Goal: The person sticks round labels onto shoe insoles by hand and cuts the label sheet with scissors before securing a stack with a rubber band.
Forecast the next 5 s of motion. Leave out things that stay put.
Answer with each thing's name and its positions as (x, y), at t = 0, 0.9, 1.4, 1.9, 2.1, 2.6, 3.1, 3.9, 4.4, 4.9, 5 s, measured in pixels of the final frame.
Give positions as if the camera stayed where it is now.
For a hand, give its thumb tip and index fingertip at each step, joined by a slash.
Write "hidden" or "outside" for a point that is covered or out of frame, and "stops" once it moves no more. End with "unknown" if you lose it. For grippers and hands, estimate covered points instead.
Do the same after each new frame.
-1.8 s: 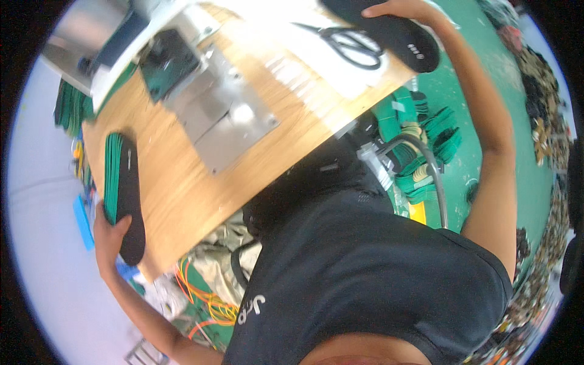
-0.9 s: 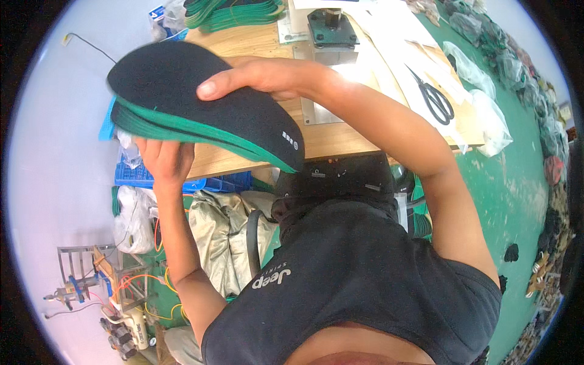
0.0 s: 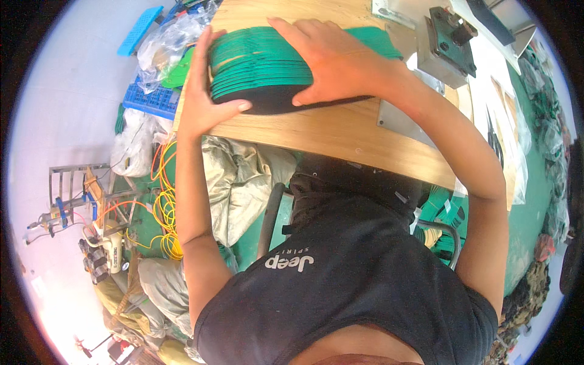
stack of black and green insoles with white logo: (292, 69) (300, 272) (320, 276) (338, 261) (333, 265) (359, 276) (507, 166) (530, 175) (509, 155) (542, 207) (522, 241)
yellow rubber band: hidden (342, 206) (346, 204) (345, 191) (350, 194) (312, 90) (529, 131) (513, 196) (513, 143) (544, 204) (532, 224)
left hand: (254, 104)/(209, 27) (343, 172)/(353, 170) (374, 167)/(380, 162) (375, 173)/(377, 169) (381, 179)/(382, 174) (339, 26)/(336, 38) (504, 108)/(502, 109) (503, 200)/(520, 120) (513, 136)/(514, 111) (563, 165)/(564, 141) (543, 181)/(550, 178)
right hand: (298, 95)/(280, 18) (351, 316)/(285, 264) (369, 300)/(310, 235) (392, 306)/(306, 234) (386, 312)/(300, 230) (379, 301)/(362, 219) (495, 203)/(539, 174) (559, 207)/(560, 163) (532, 175)/(531, 146) (554, 222)/(561, 198) (557, 245)/(561, 231)

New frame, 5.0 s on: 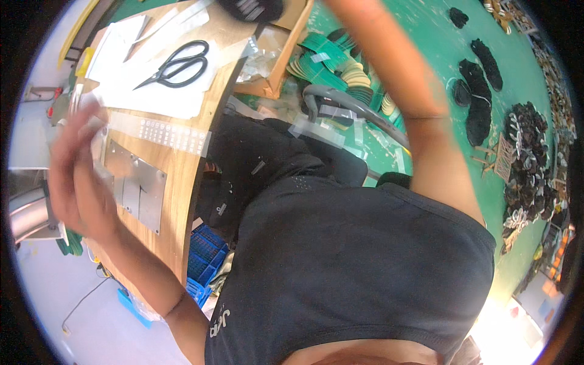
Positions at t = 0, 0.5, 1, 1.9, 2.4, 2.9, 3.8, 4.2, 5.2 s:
stack of black and green insoles with white logo: (251, 9) (380, 5) hidden hidden hidden hidden hidden hidden hidden
yellow rubber band: (164, 49) (374, 8) hidden hidden hidden hidden hidden hidden hidden
stack of black-topped green insoles: hidden hidden hidden hidden hidden hidden (66, 231) (74, 244) (80, 255)
stack of tan-backed green insoles: hidden hidden hidden hidden hidden hidden (73, 229) (78, 237) (91, 259)
left hand: (79, 154)/(74, 124) (149, 253)/(151, 257) (124, 287)/(123, 283) (136, 286)/(136, 292) (136, 288)/(137, 298) (134, 285)/(136, 293) (77, 260)/(76, 264) (63, 247)/(68, 239) (74, 257)/(79, 245)

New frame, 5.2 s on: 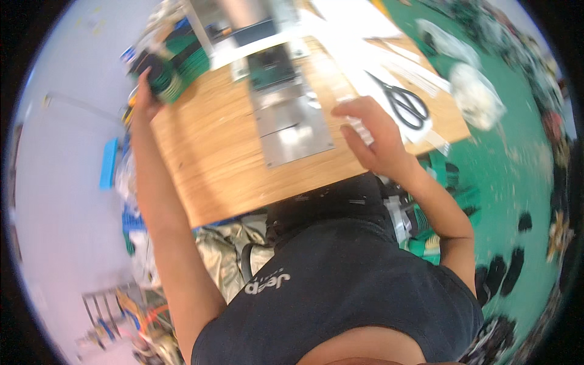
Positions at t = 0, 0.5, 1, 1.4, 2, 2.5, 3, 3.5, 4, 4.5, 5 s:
stack of black-topped green insoles: (162, 73) (173, 143) (211, 170) (215, 170) (209, 152) (215, 165) (203, 144) (241, 158) (266, 171) (237, 164) (265, 153)
stack of tan-backed green insoles: (161, 88) (160, 151) (201, 176) (206, 181) (204, 174) (205, 177) (174, 167) (159, 116) (179, 117) stops
left hand: (153, 67)/(167, 67) (159, 157)/(144, 143) (205, 168)/(172, 147) (202, 165)/(171, 145) (195, 160)/(168, 140) (198, 156)/(169, 138) (163, 167)/(147, 161) (144, 124)/(131, 125) (246, 197)/(252, 152) (228, 198)/(218, 144) (231, 180)/(211, 142)
right hand: (349, 125)/(345, 109) (234, 154)/(235, 124) (213, 199)/(211, 142) (224, 191)/(211, 141) (218, 166)/(211, 121) (215, 172)/(212, 123) (236, 165)/(222, 135) (291, 164)/(261, 136) (291, 184)/(272, 150) (279, 186)/(252, 158) (312, 156)/(292, 110)

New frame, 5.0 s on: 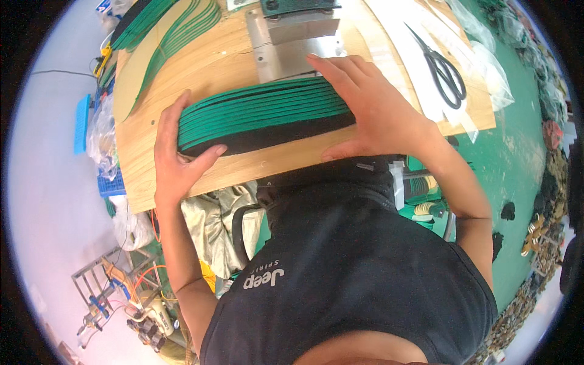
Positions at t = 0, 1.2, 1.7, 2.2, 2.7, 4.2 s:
stack of black-topped green insoles: (269, 114) (265, 128) (275, 127) (274, 120) (271, 120) (241, 70)
left hand: (217, 150)/(189, 99) (212, 159)/(185, 116) (180, 130)/(180, 115) (205, 173)/(177, 118) (220, 176)/(181, 123) (198, 114)/(162, 69)
right hand: (335, 124)/(320, 58) (350, 127)/(337, 74) (340, 94)/(343, 72) (357, 115)/(350, 67) (358, 127)/(354, 71) (330, 59)/(325, 25)

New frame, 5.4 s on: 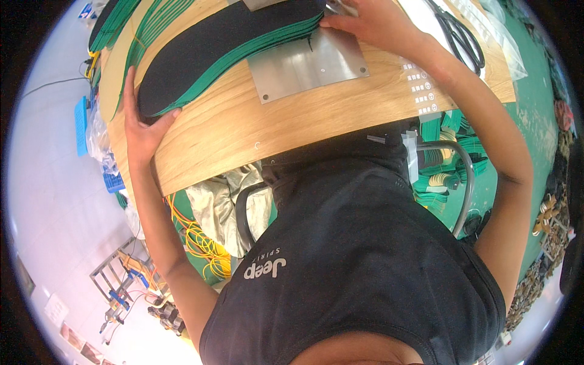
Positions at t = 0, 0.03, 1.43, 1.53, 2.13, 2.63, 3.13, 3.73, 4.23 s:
translucent strip of white labels: (418, 84) (418, 84) (380, 109) (361, 138) (354, 110) (335, 85) (358, 94) (353, 109) (345, 128)
black scissors: (458, 36) (458, 36) (458, 36) (458, 36) (500, 56) (432, 133) (428, 134) (427, 135) (430, 163)
left hand: (179, 107)/(134, 67) (179, 108)/(134, 67) (373, 95)/(373, 99) (369, 99)/(370, 94) (358, 80)/(362, 78) (338, 54)/(333, 18) (373, 76)/(368, 27) (382, 82)/(368, 19) (367, 90)/(350, 26)
right hand: (331, 20)/outside (331, 20)/outside (395, 191)/(393, 171) (435, 128)/(441, 101) (498, 57)/(503, 31) (448, 188)/(411, 119) (445, 186)/(401, 116) (444, 184)/(396, 123) (434, 203)/(414, 149)

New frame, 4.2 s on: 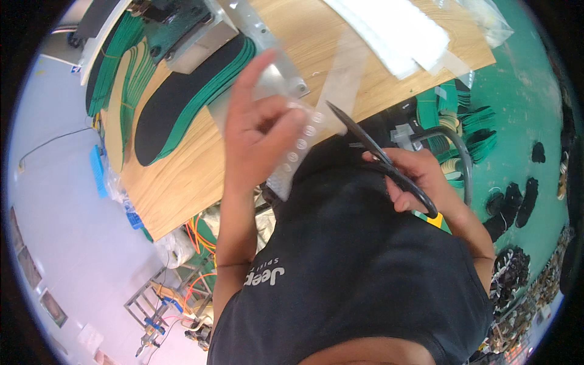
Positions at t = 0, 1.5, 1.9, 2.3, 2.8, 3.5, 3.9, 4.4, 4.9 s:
stack of black-topped green insoles: (187, 99) (187, 95) (193, 92) (184, 96) (189, 92) (191, 90) (174, 102) stops
translucent strip of white labels: (297, 148) (303, 105) (272, 125) (256, 109) (253, 104) (251, 99) (242, 126) (232, 121) (249, 130)
black scissors: (385, 162) outside stops
left hand: (298, 111)/(267, 56) (189, 118)/(164, 77) (187, 118)/(163, 76) (199, 92)/(178, 65) (202, 109)/(175, 67) (200, 106)/(176, 69) (178, 126)/(172, 107) (204, 112)/(213, 103) (222, 113)/(218, 100)
right hand: (397, 205)/(376, 150) (304, 79)/(301, 95) (265, 94)/(269, 112) (246, 78)/(246, 92) (245, 64)/(244, 83) (244, 60)/(240, 79) (232, 103)/(238, 122) (228, 112)/(225, 81) (239, 113)/(244, 96)

